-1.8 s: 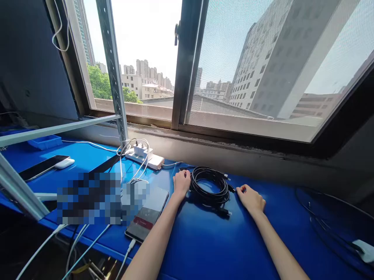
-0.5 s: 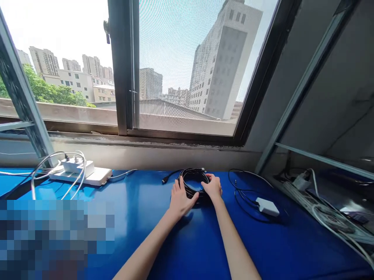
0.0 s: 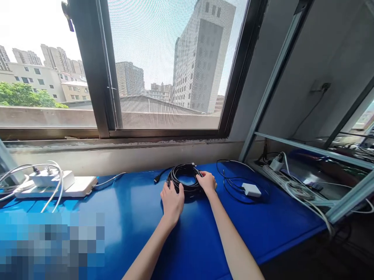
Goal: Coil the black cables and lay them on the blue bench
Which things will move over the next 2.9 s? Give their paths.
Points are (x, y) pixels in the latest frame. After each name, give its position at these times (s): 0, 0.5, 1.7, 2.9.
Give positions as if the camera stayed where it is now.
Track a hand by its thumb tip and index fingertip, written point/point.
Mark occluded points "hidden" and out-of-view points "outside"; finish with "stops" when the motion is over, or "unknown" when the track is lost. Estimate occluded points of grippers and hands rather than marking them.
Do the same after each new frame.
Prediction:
short black cable: (185, 173) (193, 171) (142, 166) (157, 156)
thick bundle of black cables: (185, 180) (193, 181) (190, 183) (190, 183)
left hand: (179, 185)/(171, 182) (183, 185)/(178, 174) (150, 134)/(159, 131) (97, 122)/(119, 136)
right hand: (196, 172)/(199, 171) (202, 164)/(204, 163) (176, 162)/(169, 172) (208, 120)/(203, 123)

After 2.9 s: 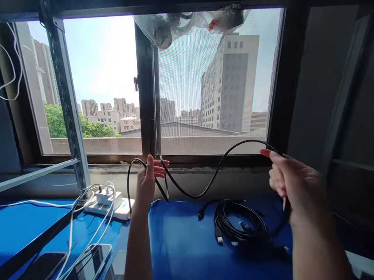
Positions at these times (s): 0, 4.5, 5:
short black cable: (205, 189) (196, 203) (211, 179)
left hand: (152, 153)/(166, 165) (189, 159)/(194, 193) (199, 168)/(188, 157)
right hand: (265, 150)/(256, 152) (184, 199)/(190, 164) unknown

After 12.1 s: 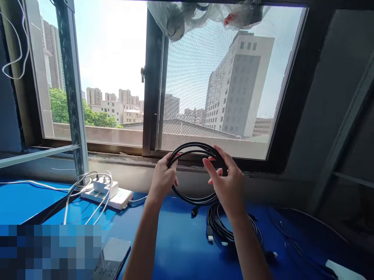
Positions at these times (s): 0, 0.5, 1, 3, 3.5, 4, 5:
short black cable: (198, 173) (203, 176) (195, 166) (185, 167) (186, 167) (186, 168) (178, 217)
left hand: (178, 159)/(183, 157) (187, 154)/(176, 182) (178, 145)/(165, 175) (167, 156)/(170, 180) unknown
right hand: (204, 158)/(211, 147) (216, 154)/(219, 156) (213, 153)/(213, 149) unknown

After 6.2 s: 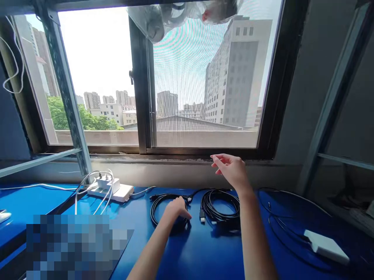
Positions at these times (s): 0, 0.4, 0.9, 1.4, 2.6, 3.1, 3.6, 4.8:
left hand: (190, 220)/(185, 205) (185, 211)/(185, 207) stops
right hand: (213, 156)/(209, 159) (200, 160)/(197, 164) (186, 167)/(186, 170) (157, 205)/(156, 209) (163, 210)/(166, 213) (160, 206)/(162, 210) (174, 204)/(174, 211) (204, 206)/(206, 200)

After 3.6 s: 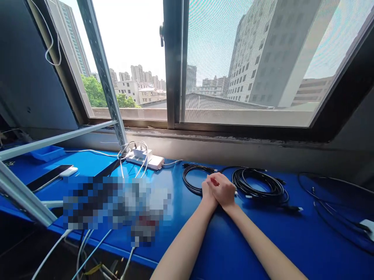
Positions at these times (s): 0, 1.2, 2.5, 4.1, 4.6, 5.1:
right hand: (207, 174)/(206, 180) (234, 180)/(236, 175) (239, 182)/(244, 180) unknown

